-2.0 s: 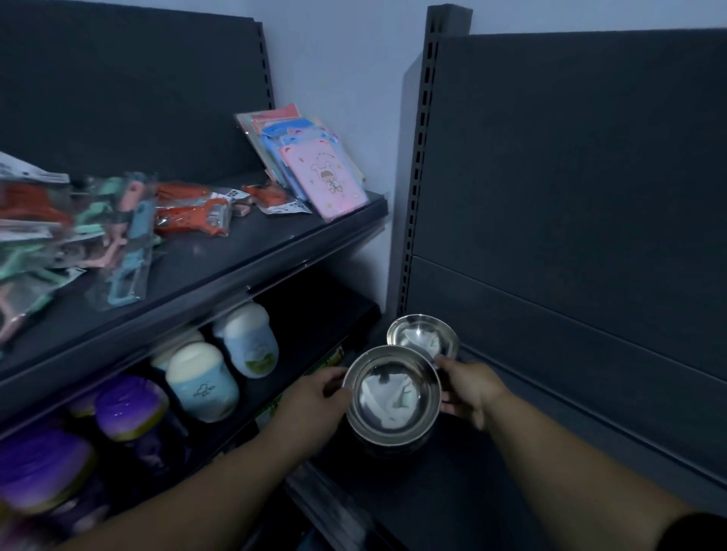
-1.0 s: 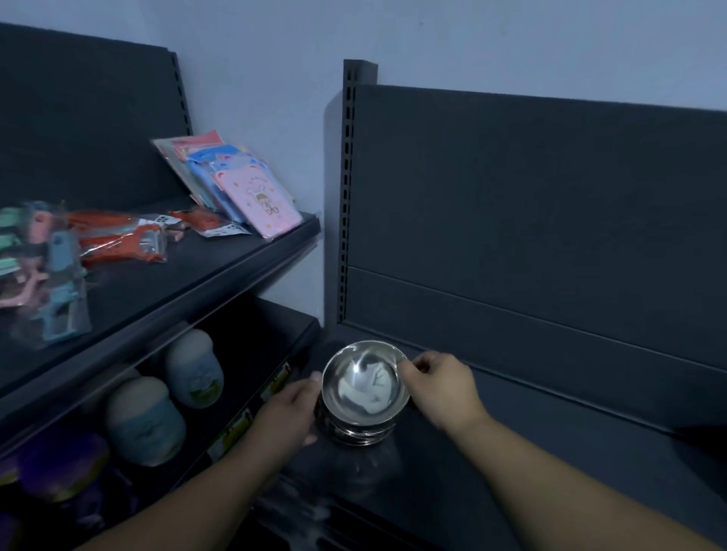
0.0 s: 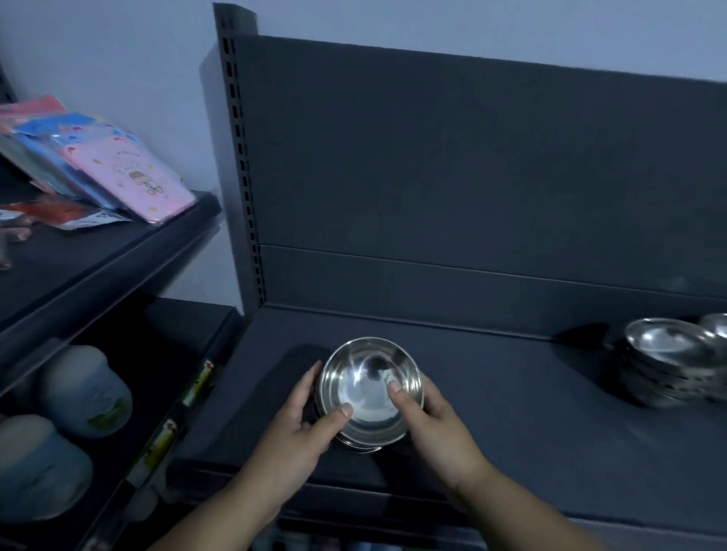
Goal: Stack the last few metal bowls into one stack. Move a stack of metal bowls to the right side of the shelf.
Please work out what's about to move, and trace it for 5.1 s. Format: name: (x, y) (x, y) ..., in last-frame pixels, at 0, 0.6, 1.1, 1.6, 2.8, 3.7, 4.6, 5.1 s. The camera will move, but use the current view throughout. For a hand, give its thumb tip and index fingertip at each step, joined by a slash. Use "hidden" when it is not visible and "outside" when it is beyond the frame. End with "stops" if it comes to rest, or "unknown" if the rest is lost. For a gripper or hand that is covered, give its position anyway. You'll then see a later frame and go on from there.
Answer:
stack of metal bowls: (370, 394) outside hidden outside outside outside outside outside
left hand: (351, 405)/(326, 355) outside unknown
right hand: (389, 384)/(386, 369) outside unknown

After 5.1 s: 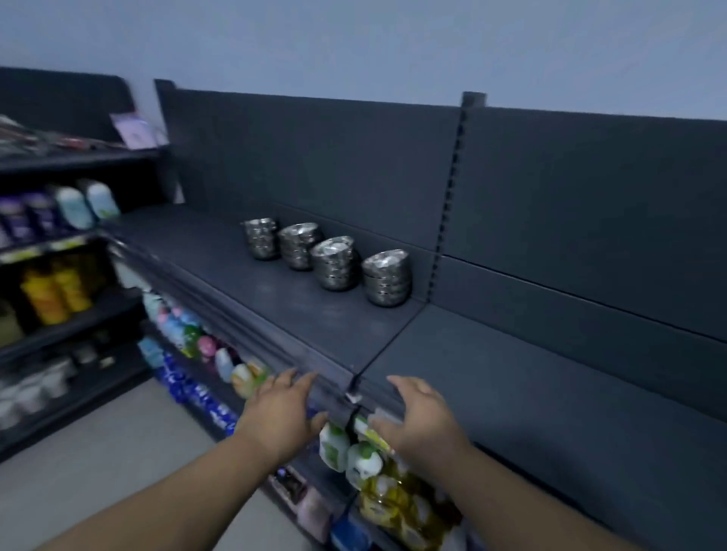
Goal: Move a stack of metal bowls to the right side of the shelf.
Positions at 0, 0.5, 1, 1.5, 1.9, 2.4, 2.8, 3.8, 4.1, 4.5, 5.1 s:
stack of metal bowls: (261, 237) (261, 237) (261, 237) (261, 237) (261, 237) (254, 231) (243, 233) (212, 445) outside (632, 521) outside
left hand: (330, 408)/(316, 362) (222, 353)/(205, 325) (175, 320)/(167, 303) (157, 277)/(162, 262) (219, 253)/(221, 236) (233, 247)/(253, 233) (222, 249)/(245, 233) (153, 463)/(267, 430) outside/(367, 523) (580, 539)/(639, 511) outside
right hand: (370, 410)/(389, 371) (266, 340)/(279, 314) (231, 304)/(241, 285) (211, 274)/(230, 261) (244, 263)/(269, 251) (241, 253)/(269, 238) (225, 255)/(257, 243) (188, 498)/(251, 502) outside outside outside

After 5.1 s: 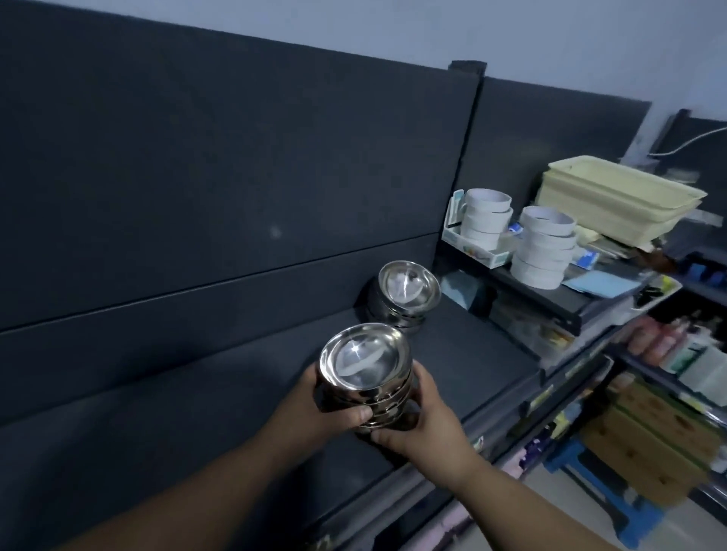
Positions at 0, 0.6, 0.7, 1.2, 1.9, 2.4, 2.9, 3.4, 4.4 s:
stack of metal bowls: (366, 373) (333, 323) (328, 318) (334, 314) stops
left hand: (372, 423)/(349, 367) (351, 348)/(312, 327) (348, 342)/(308, 324) (258, 473)/(205, 446) unknown
right hand: (367, 436)/(402, 356) (356, 362)/(368, 308) (353, 357)/(365, 308) (320, 439)/(331, 387) unknown

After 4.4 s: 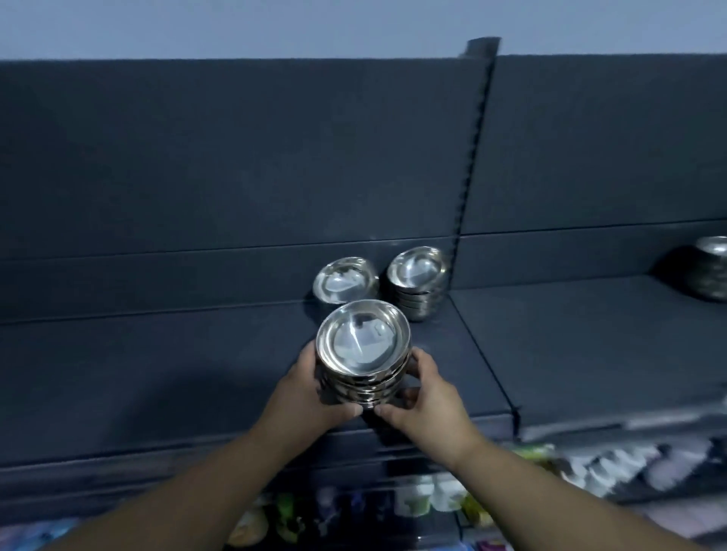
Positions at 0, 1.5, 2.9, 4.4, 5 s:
stack of metal bowls: (363, 351) outside outside stops
stack of metal bowls: (345, 283) (345, 283) (345, 283) (345, 283) (350, 304)
left hand: (365, 415)/(342, 341) outside (713, 532)/(626, 476) (333, 346)/(306, 315) (343, 351)/(332, 312)
right hand: (375, 409)/(396, 347) outside outside/(711, 439) (369, 349)/(377, 301) (353, 348)/(377, 310)

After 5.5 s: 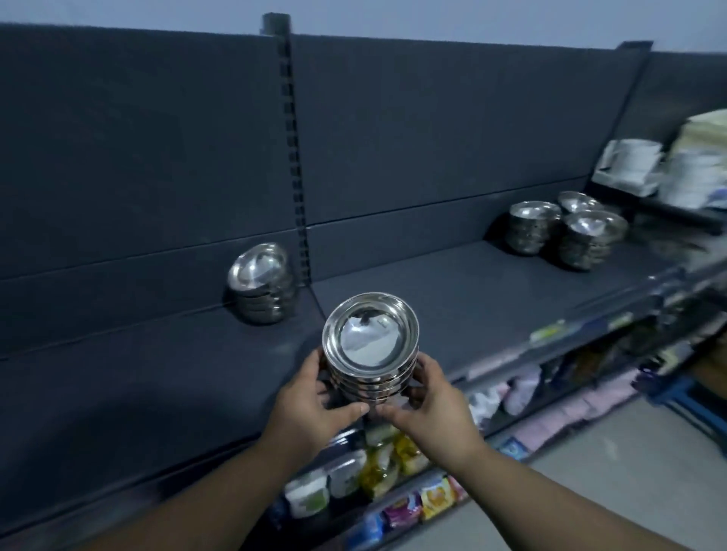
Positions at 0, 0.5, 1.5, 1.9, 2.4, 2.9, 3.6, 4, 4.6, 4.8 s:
stack of metal bowls: (370, 345) (586, 348) (497, 237) stops
stack of metal bowls: (261, 283) (261, 283) (261, 283) (261, 283) (261, 283) (261, 283) (261, 283) (261, 283) (267, 283) (281, 281)
left hand: (370, 410)/(338, 346) (586, 400)/(563, 345) (500, 262)/(483, 240) (506, 262)/(482, 247) (481, 315)/(451, 304) (351, 492)/(295, 472) (228, 418)/(188, 397) (249, 356)/(215, 340) (268, 318)/(242, 282) (280, 316)/(256, 277)
right hand: (374, 410)/(400, 351) (596, 409)/(608, 364) (504, 263)/(515, 240) (523, 276)/(518, 252) (518, 317)/(499, 293) (397, 445)/(369, 392) (292, 370)/(293, 335) (302, 330)/(310, 299) (278, 319)/(293, 275) (292, 318)/(302, 275)

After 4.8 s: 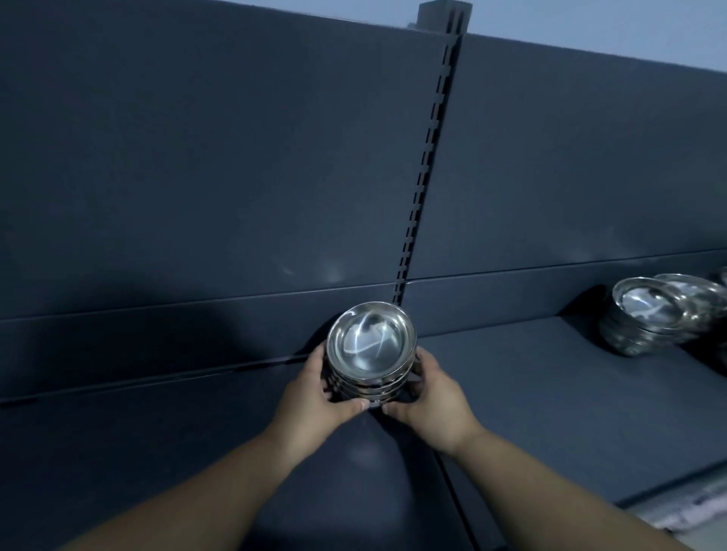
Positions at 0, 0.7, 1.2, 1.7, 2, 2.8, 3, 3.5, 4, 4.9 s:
stack of metal bowls: (371, 352) (585, 382) (617, 413) (621, 399) (633, 399) (653, 403) (647, 401) (639, 403) (606, 410) (533, 439)
left hand: (369, 409)/(339, 342) (623, 445)/(565, 379) (676, 478)/(601, 412) (682, 472)/(593, 407) (693, 457)/(645, 387) (717, 457)/(618, 378) (703, 451)/(611, 375) (685, 448)/(599, 366) (652, 473)/(583, 402) (578, 517)/(504, 433)
right hand: (383, 412)/(398, 348) (622, 444)/(613, 375) (666, 479)/(637, 402) (674, 458)/(635, 389) (680, 448)/(643, 369) (707, 451)/(676, 364) (704, 436)/(668, 355) (688, 442)/(672, 373) (660, 463)/(632, 392) (585, 501)/(559, 430)

